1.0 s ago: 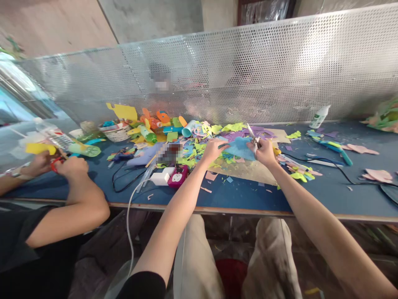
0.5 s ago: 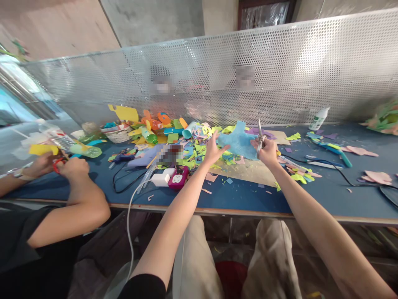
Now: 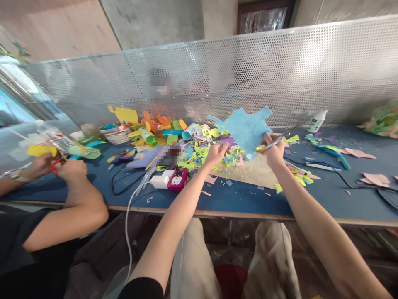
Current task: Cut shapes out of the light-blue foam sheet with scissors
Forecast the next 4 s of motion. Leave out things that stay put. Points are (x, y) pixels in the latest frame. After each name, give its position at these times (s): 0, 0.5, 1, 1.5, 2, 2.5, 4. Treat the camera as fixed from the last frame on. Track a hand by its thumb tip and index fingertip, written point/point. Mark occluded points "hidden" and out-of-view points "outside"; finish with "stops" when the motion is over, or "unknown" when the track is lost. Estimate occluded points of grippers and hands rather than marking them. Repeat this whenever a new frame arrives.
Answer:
light-blue foam sheet: (246, 130) (244, 134) (231, 135) (242, 138) (249, 136) (252, 136) (234, 139)
metal scissors: (274, 142) (270, 144) (265, 141) (267, 142) (270, 145) (270, 144) (257, 146)
left hand: (228, 144)/(230, 149) (234, 146)/(232, 139) (225, 140)/(222, 133) (216, 136)/(224, 135) (234, 145)/(233, 145) (242, 150)/(243, 150) (230, 148)/(230, 149)
right hand: (266, 134)/(265, 139) (258, 137)/(258, 142) (250, 144)/(254, 147) (253, 140)/(254, 146) (262, 137)/(261, 140) (259, 138)/(259, 142) (247, 146)/(249, 152)

